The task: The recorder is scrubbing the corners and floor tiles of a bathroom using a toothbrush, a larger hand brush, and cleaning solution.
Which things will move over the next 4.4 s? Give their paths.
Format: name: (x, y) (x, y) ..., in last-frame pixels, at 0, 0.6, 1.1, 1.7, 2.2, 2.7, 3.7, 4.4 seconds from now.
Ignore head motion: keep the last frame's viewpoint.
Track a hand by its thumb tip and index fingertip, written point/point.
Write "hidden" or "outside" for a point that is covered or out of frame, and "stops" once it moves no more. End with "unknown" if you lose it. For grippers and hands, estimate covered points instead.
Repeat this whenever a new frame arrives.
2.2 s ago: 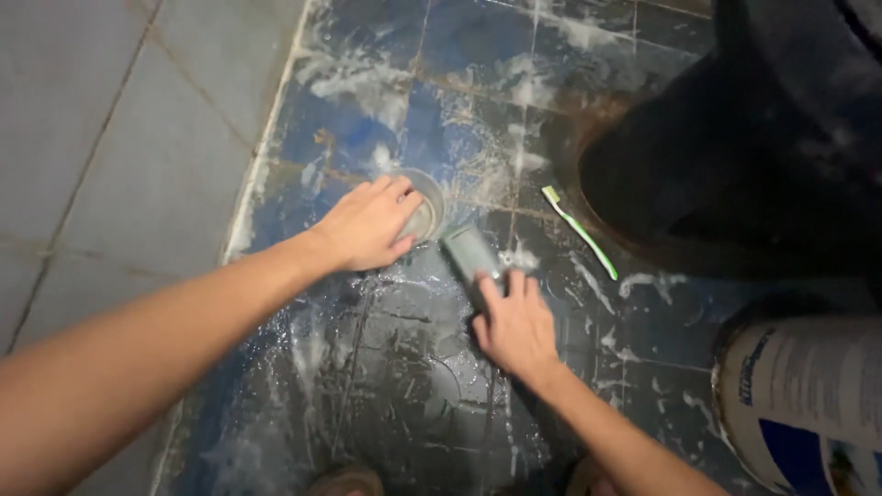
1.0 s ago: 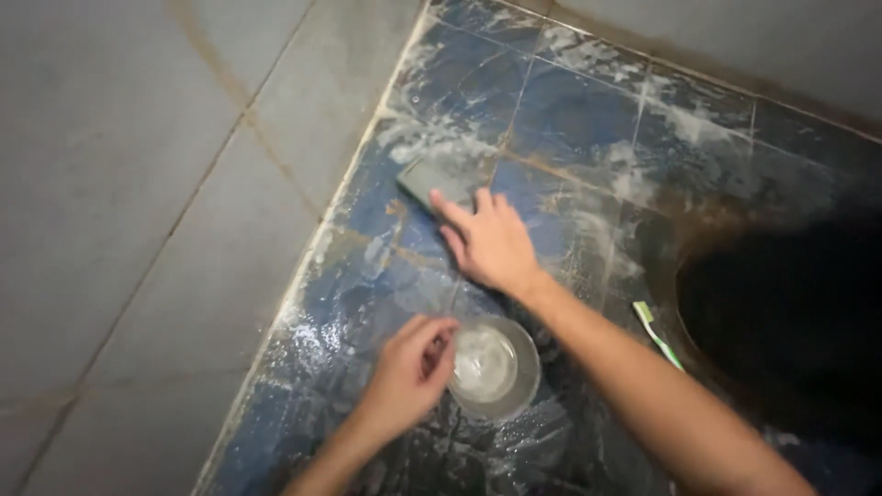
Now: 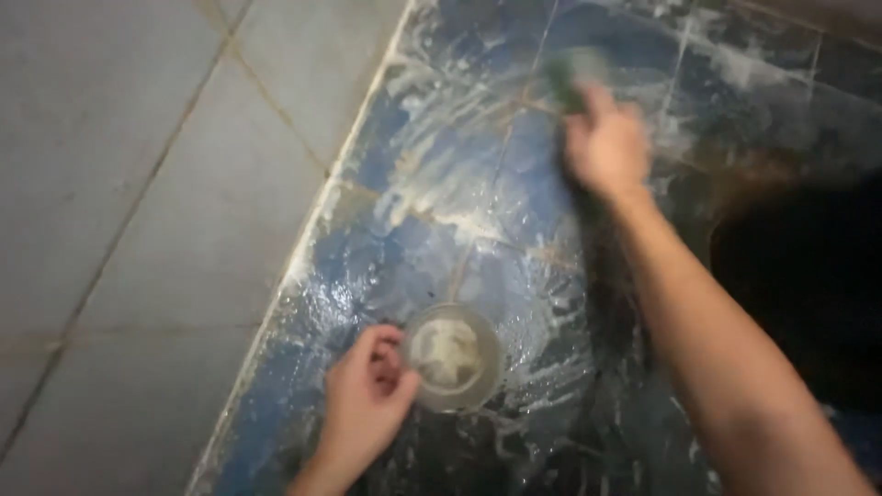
clear plastic cup: (451, 357) (396, 190) (426, 139) stops
gray scrub brush with green bristles: (590, 124) (525, 258) (482, 326) (509, 336) (571, 386) (619, 383) (622, 464) (622, 464)
green and white toothbrush: (677, 318) (677, 318) (677, 318) (677, 318) (677, 318) (677, 318) (676, 289) (477, 193)
left hand: (411, 372)/(399, 338) (375, 215)/(351, 202) (401, 208)/(375, 168) (368, 341)/(368, 276) (450, 286)/(455, 237) (435, 285)/(446, 233) (396, 298)/(394, 244) (396, 287)/(386, 231)
right hand: (570, 121)/(577, 84) (500, 264)/(503, 225) (463, 345)/(451, 299) (481, 314)/(480, 285) (530, 356)/(529, 349) (580, 354)/(576, 347) (673, 300)/(681, 294) (501, 170)/(501, 180)

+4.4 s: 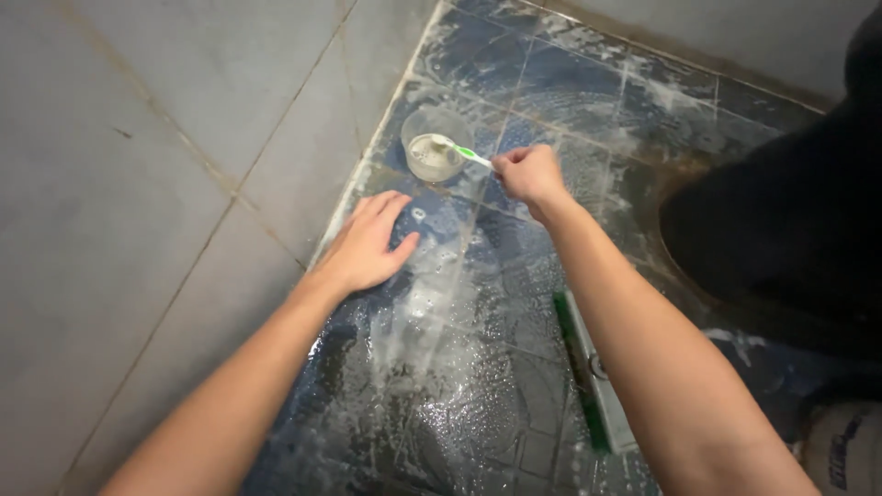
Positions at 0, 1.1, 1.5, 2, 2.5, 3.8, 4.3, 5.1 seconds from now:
gray scrub brush with green bristles: (593, 369) (548, 344) (483, 344) (626, 285) (725, 321) (684, 244) (473, 291) (523, 161)
green and white toothbrush: (475, 157) (443, 119) stops
left hand: (414, 238)/(405, 196) (441, 261)/(441, 212) (441, 268)/(449, 217) (435, 269)/(443, 217) (415, 278)/(438, 232) (429, 284)/(435, 236) (415, 298)/(413, 245) outside
right hand: (494, 160)/(494, 170) (516, 326)/(523, 292) (457, 329)/(449, 292) (602, 266)/(616, 245) (698, 289)/(720, 273) (641, 223)/(658, 219) (435, 285)/(427, 245) (518, 133)/(519, 107)

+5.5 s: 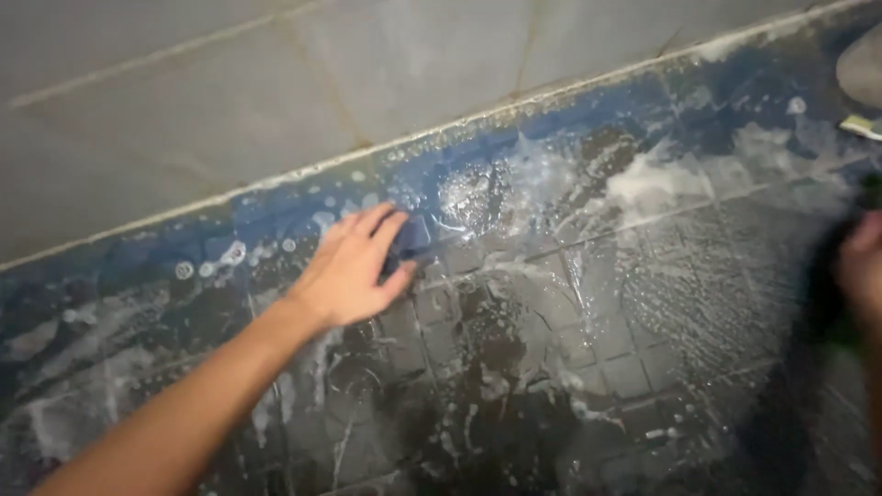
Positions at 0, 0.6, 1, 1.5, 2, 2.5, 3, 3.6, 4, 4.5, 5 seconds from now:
gray scrub brush with green bristles: (857, 262) (551, 190) (286, 263) (99, 318) outside outside outside (490, 210) (164, 336) (743, 187) (179, 324)
left hand: (408, 267)/(401, 212) outside outside outside outside outside outside outside outside (33, 390)/(25, 325) (43, 379)/(33, 312)
right hand: (846, 232)/(867, 207) (538, 164)/(550, 152) (248, 257)/(284, 249) (62, 320)/(59, 295) outside outside outside (472, 174)/(485, 163) (144, 348)/(92, 309) (739, 152)/(756, 138) (149, 347)/(127, 316)

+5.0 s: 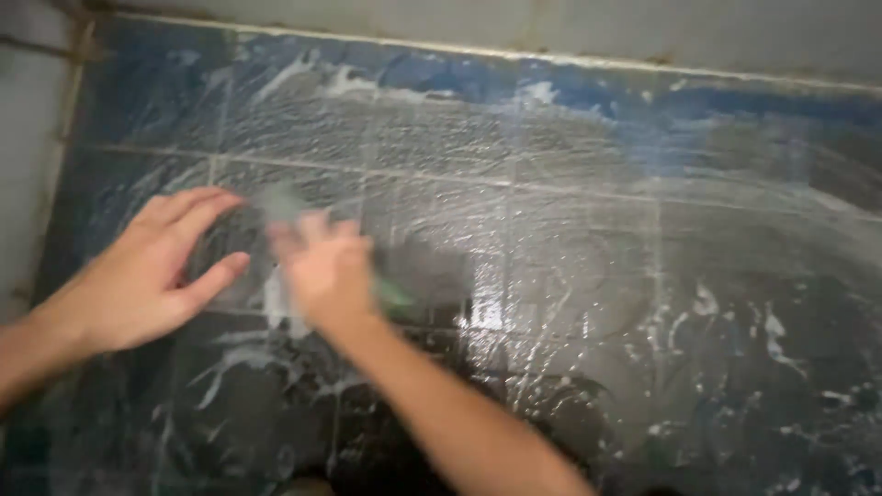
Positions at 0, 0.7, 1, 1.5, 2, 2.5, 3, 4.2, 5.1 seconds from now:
gray scrub brush with green bristles: (328, 248) (785, 255) (551, 235) (355, 257) (840, 306) (302, 271) (178, 205) (81, 405) (110, 220)
left hand: (239, 270)/(234, 204) (231, 263)/(234, 194) (210, 281)/(222, 223) (199, 220)/(200, 191) (186, 242)/(208, 218) (109, 392)/(107, 310) outside outside outside
right hand: (300, 263)/(284, 228) (811, 229)/(820, 225) (524, 225)/(540, 217) (322, 257)/(313, 220) (854, 287)/(872, 282) (266, 274)/(242, 245) (167, 222)/(129, 184) (64, 437)/(10, 430) (120, 251)/(49, 212)

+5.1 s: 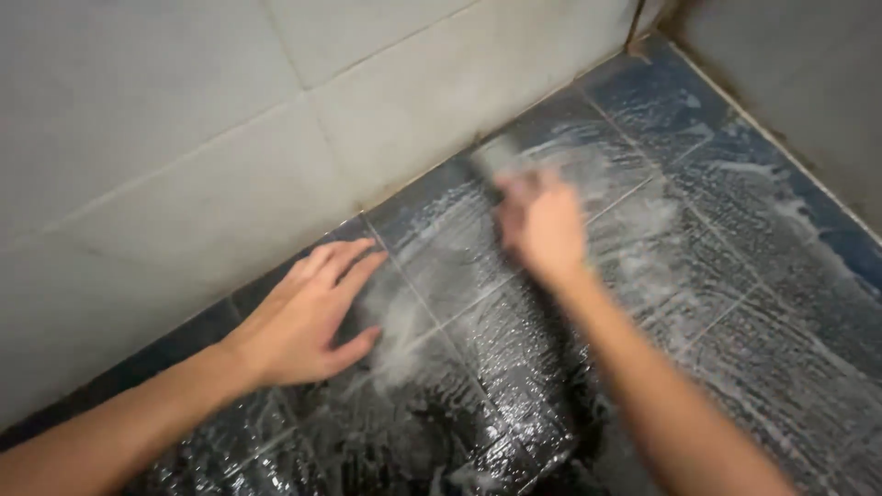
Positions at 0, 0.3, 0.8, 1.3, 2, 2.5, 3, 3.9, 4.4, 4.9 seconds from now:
gray scrub brush with green bristles: (524, 200) (541, 192) (546, 200) (463, 229) (396, 233) (539, 199) (390, 221) (518, 200) (428, 269) (538, 209)
left hand: (373, 334)/(378, 254) (375, 325)/(380, 250) (367, 329)/(371, 265) (430, 326)/(419, 247) (381, 256)/(394, 228) (498, 224)/(496, 215) (323, 241)/(324, 227) (484, 239)/(484, 230) (387, 315)/(406, 294) (518, 248)/(514, 242)
right hand: (510, 217)/(503, 181) (516, 189)/(519, 166) (533, 180)/(547, 156) (465, 207)/(491, 206) (408, 227)/(465, 217) (552, 195)/(577, 193) (398, 217)/(472, 244) (530, 193)/(542, 196) (431, 262)/(471, 260) (553, 199)/(566, 202)

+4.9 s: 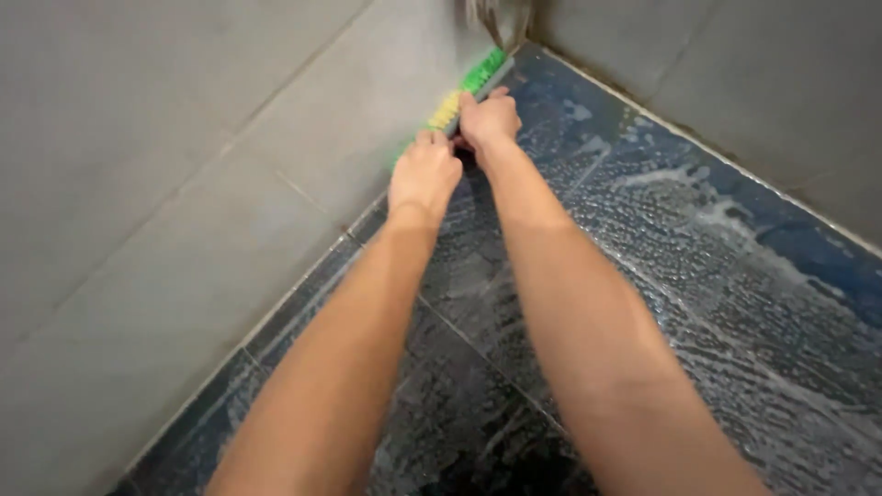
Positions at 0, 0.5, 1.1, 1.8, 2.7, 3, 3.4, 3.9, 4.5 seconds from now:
gray scrub brush with green bristles: (452, 110) (303, 209) outside (138, 401) (296, 370) (341, 367) (547, 331) (528, 437) outside
left hand: (445, 168)/(441, 162) (287, 286)/(291, 264) outside (89, 460)/(79, 400) (256, 385)/(257, 337) (304, 384)/(310, 338) (386, 399)/(392, 341) (486, 429)/(480, 358) (568, 407)/(572, 338)
right hand: (465, 90)/(488, 91) (305, 194)/(362, 166) outside/(50, 380) (171, 428)/(161, 366) (317, 404)/(295, 344) (355, 403)/(346, 341) (555, 363)/(579, 314) (500, 459)/(522, 399) outside

